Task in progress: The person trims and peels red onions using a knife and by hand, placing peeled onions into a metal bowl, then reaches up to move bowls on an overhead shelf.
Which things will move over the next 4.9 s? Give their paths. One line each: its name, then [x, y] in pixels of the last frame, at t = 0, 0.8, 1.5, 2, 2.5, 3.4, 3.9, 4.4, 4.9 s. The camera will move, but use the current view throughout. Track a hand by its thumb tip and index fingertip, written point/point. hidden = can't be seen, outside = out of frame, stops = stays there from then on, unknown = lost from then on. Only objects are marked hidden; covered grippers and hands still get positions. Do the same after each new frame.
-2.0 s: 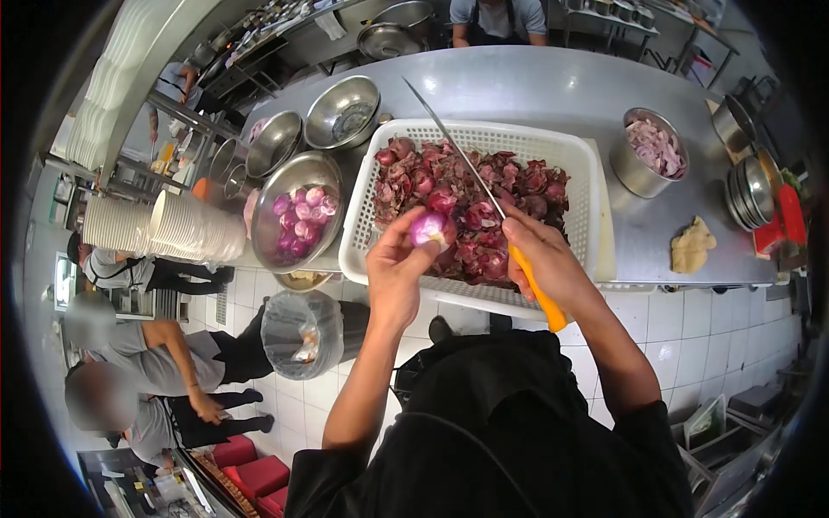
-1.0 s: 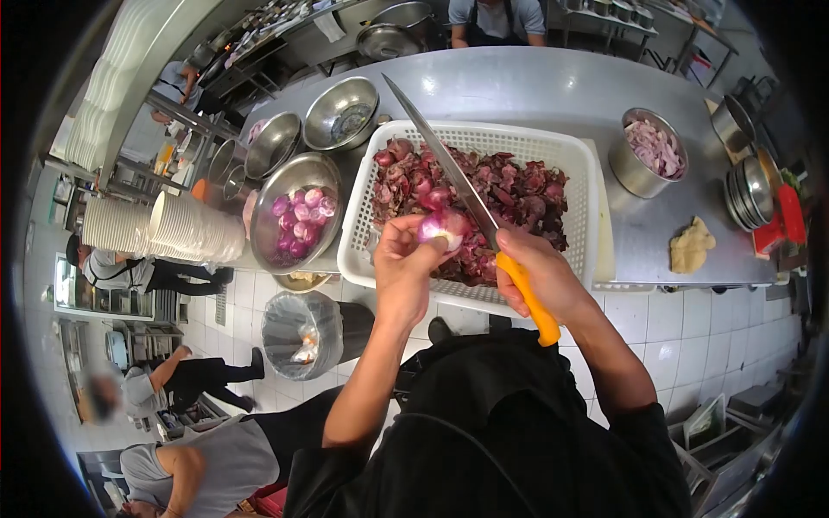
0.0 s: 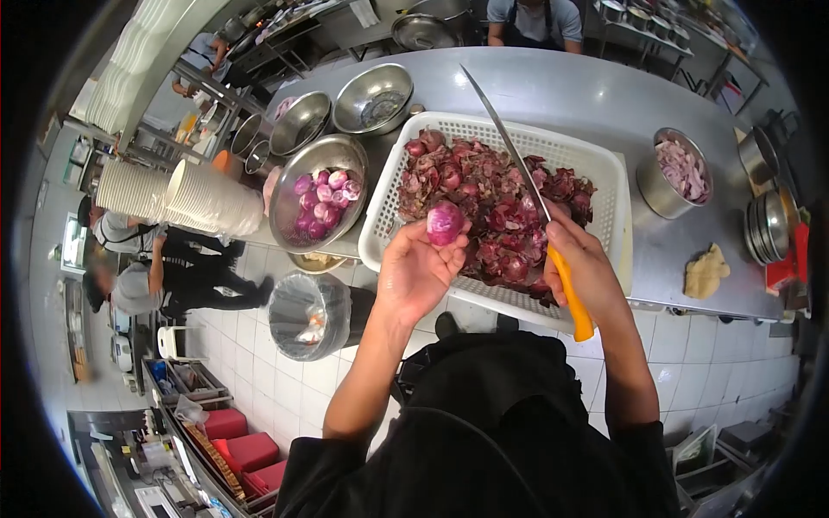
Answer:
large knife with orange handle: [536, 199] [571, 197] [602, 198] [607, 209] [609, 208] [568, 220] [524, 250] [525, 241] [518, 252]
dark red onion: hidden hidden hidden hidden hidden [451, 198] [462, 196] [462, 199] [464, 209]
left hand: [420, 222]/[447, 215] [325, 200]/[310, 194] [468, 262]/[469, 237] [462, 252]/[463, 244] [463, 262]/[473, 234] [459, 203]/[450, 174] [478, 216]/[460, 181] [469, 212]/[461, 181] [469, 214]/[465, 191]
right hand: [552, 223]/[540, 207] [580, 225]/[577, 214] [596, 240]/[602, 209] [597, 252]/[603, 218] [601, 259]/[606, 219] [568, 278]/[568, 241] [544, 305]/[547, 271] [548, 302]/[552, 266] [541, 305]/[548, 274]

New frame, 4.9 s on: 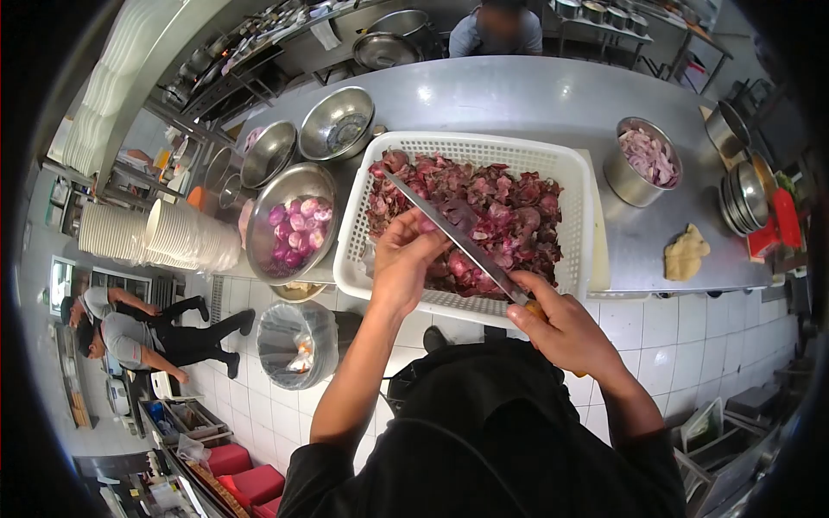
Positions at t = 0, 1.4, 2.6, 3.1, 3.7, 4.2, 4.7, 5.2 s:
large knife with orange handle: [486, 263] [473, 234] [441, 246] [440, 248] [441, 227] [433, 224] [433, 215] [443, 238]
dark red onion: [429, 227] [447, 241] [425, 248] [422, 251] [439, 248] [435, 246] [436, 243] [431, 248]
left hand: [434, 231]/[429, 209] [453, 261]/[435, 221] [419, 239]/[423, 214] [417, 238]/[421, 222] [446, 261]/[440, 225] [435, 257]/[429, 221] [435, 259]/[428, 217] [448, 251]/[438, 230]
right hand: [514, 312]/[518, 280] [480, 247]/[476, 228] [468, 291]/[481, 246] [472, 299]/[486, 252] [466, 270]/[480, 236] [456, 268]/[472, 233] [457, 263]/[463, 240] [464, 270]/[458, 242]

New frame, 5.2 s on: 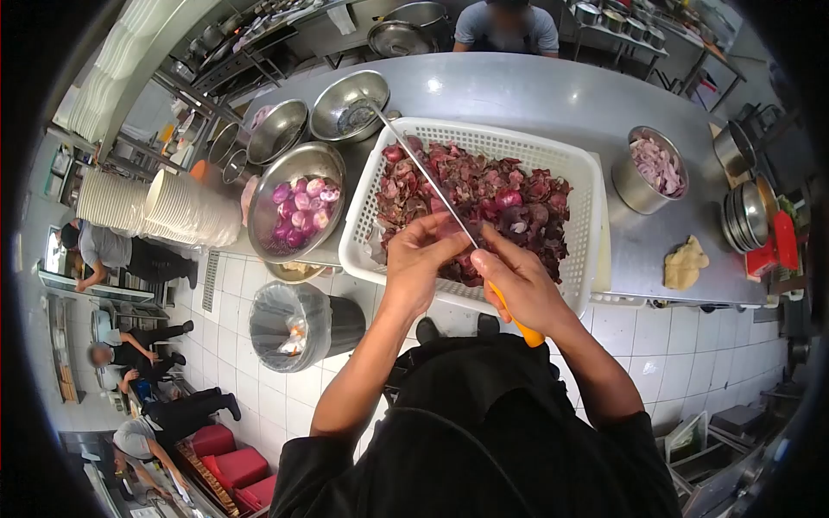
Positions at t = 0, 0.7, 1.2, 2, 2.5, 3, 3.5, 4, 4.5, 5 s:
large knife with orange handle: [459, 223] [486, 207] [465, 217] [431, 215] [479, 207] [461, 217] [431, 208] [449, 210] [450, 215] [481, 204]
dark red onion: [443, 233] [436, 233] [439, 231] [432, 236] [437, 230] [442, 229] [440, 230] [437, 237] [432, 239] [425, 212]
left hand: [461, 238]/[451, 216] [429, 244]/[425, 206] [449, 252]/[431, 209] [451, 254]/[427, 218] [445, 253]/[421, 208] [457, 250]/[431, 209] [460, 252]/[430, 218] [451, 258]/[424, 222] [441, 259]/[414, 225] [416, 231]/[404, 190]
right hand: [479, 256]/[472, 229] [503, 218]/[491, 209] [487, 259]/[489, 228] [465, 271]/[469, 230] [492, 228]/[487, 211] [483, 260]/[483, 226] [468, 272]/[474, 234] [477, 253]/[455, 238] [471, 246]/[452, 245] [493, 219]/[483, 218]

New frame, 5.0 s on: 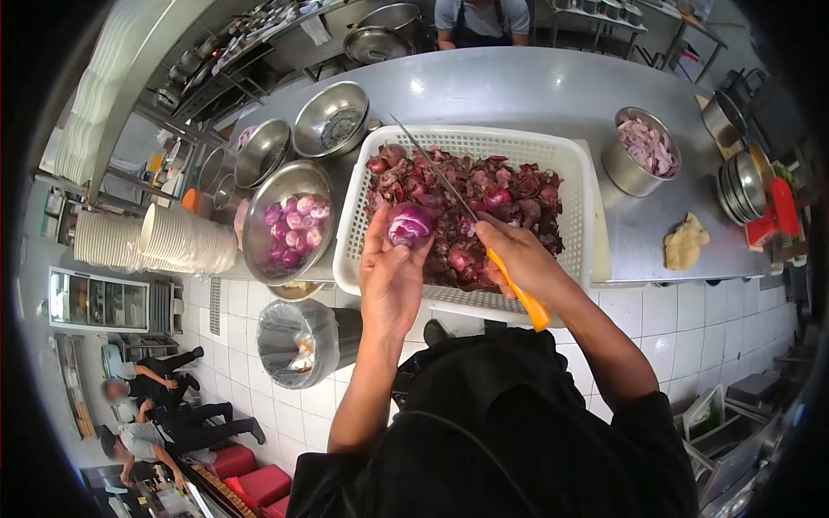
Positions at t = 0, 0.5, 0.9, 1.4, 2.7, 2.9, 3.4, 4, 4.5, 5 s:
large knife with orange handle: [468, 210] [481, 205] [456, 213] [454, 207] [408, 240] [411, 239] [407, 227] [424, 225] [463, 201] [465, 190]
dark red onion: [411, 225] [414, 229] [428, 232] [431, 233] [421, 250] [423, 249] [417, 246] [424, 246] [414, 246] [423, 250]
left hand: [402, 247]/[388, 205] [395, 242]/[409, 213] [440, 260]/[409, 212] [443, 260]/[412, 212] [448, 259]/[426, 233] [450, 256]/[425, 232] [446, 251]/[419, 228] [442, 258]/[416, 231] [432, 264]/[406, 224] [444, 270]/[417, 226]
right hand: [481, 225]/[472, 223] [495, 221]/[485, 224] [484, 242]/[454, 236] [480, 239]/[453, 232] [460, 299]/[470, 239] [458, 297]/[468, 239] [457, 284]/[457, 241] [460, 264]/[460, 241] [485, 247]/[482, 204] [496, 269]/[505, 198]

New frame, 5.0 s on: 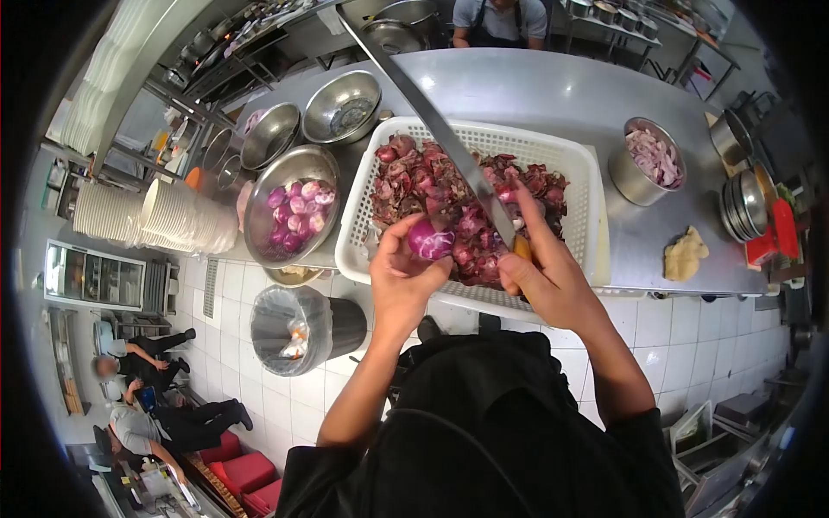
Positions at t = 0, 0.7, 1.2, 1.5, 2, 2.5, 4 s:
large knife with orange handle: [477, 181] [421, 242] [424, 228] [500, 198] [484, 206] [412, 230] [415, 210]
dark red onion: [430, 238] [442, 242] [438, 248] [445, 250] [432, 232] [432, 233] [425, 230]
left hand: [449, 260]/[425, 214] [466, 269]/[448, 224] [459, 274]/[447, 229] [453, 280]/[438, 226] [443, 252]/[423, 213] [448, 250]/[424, 224] [441, 245]/[417, 217]
right hand: [503, 260]/[515, 193] [470, 292]/[487, 230] [474, 278]/[481, 235] [516, 216]/[506, 216] [502, 226]/[505, 214] [460, 286]/[472, 227] [456, 262]/[460, 224]

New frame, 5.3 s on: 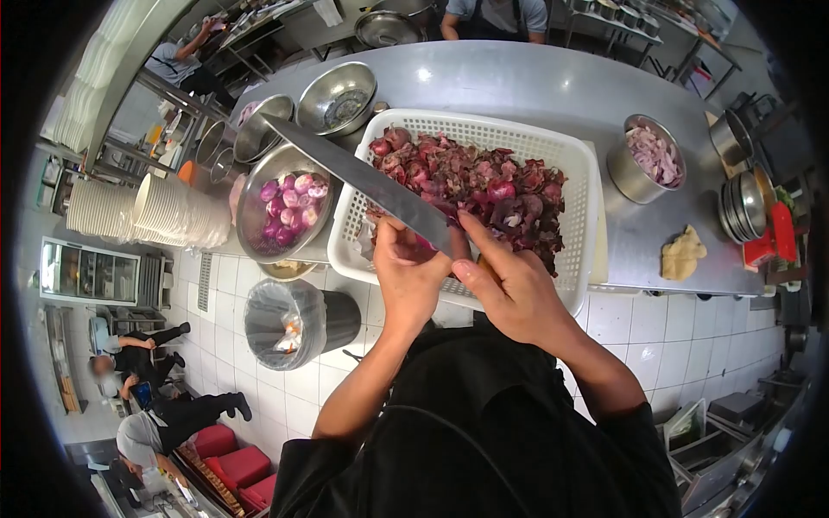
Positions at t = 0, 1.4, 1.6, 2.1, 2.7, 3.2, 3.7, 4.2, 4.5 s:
large knife with orange handle: [409, 210] [489, 199] [481, 196] [419, 220] [440, 206] [427, 212] [423, 213] [440, 192] [429, 201]
dark red onion: [426, 227] [425, 222] [431, 226] [432, 241] [446, 247] [440, 239] [438, 238] [450, 237] [440, 232]
left hand: [454, 242]/[424, 217] [435, 242]/[411, 204] [448, 250]/[419, 207] [461, 258]/[440, 219] [460, 265]/[437, 226] [452, 255]/[441, 217] [453, 254]/[442, 221] [458, 254]/[445, 211] [427, 224]/[435, 211]
right hand: [461, 268]/[470, 219] [507, 220]/[503, 209] [505, 225]/[499, 209] [474, 284]/[490, 224] [480, 258]/[484, 217] [481, 277]/[490, 225] [480, 276]/[488, 224] [483, 250]/[482, 216] [474, 258]/[477, 218]

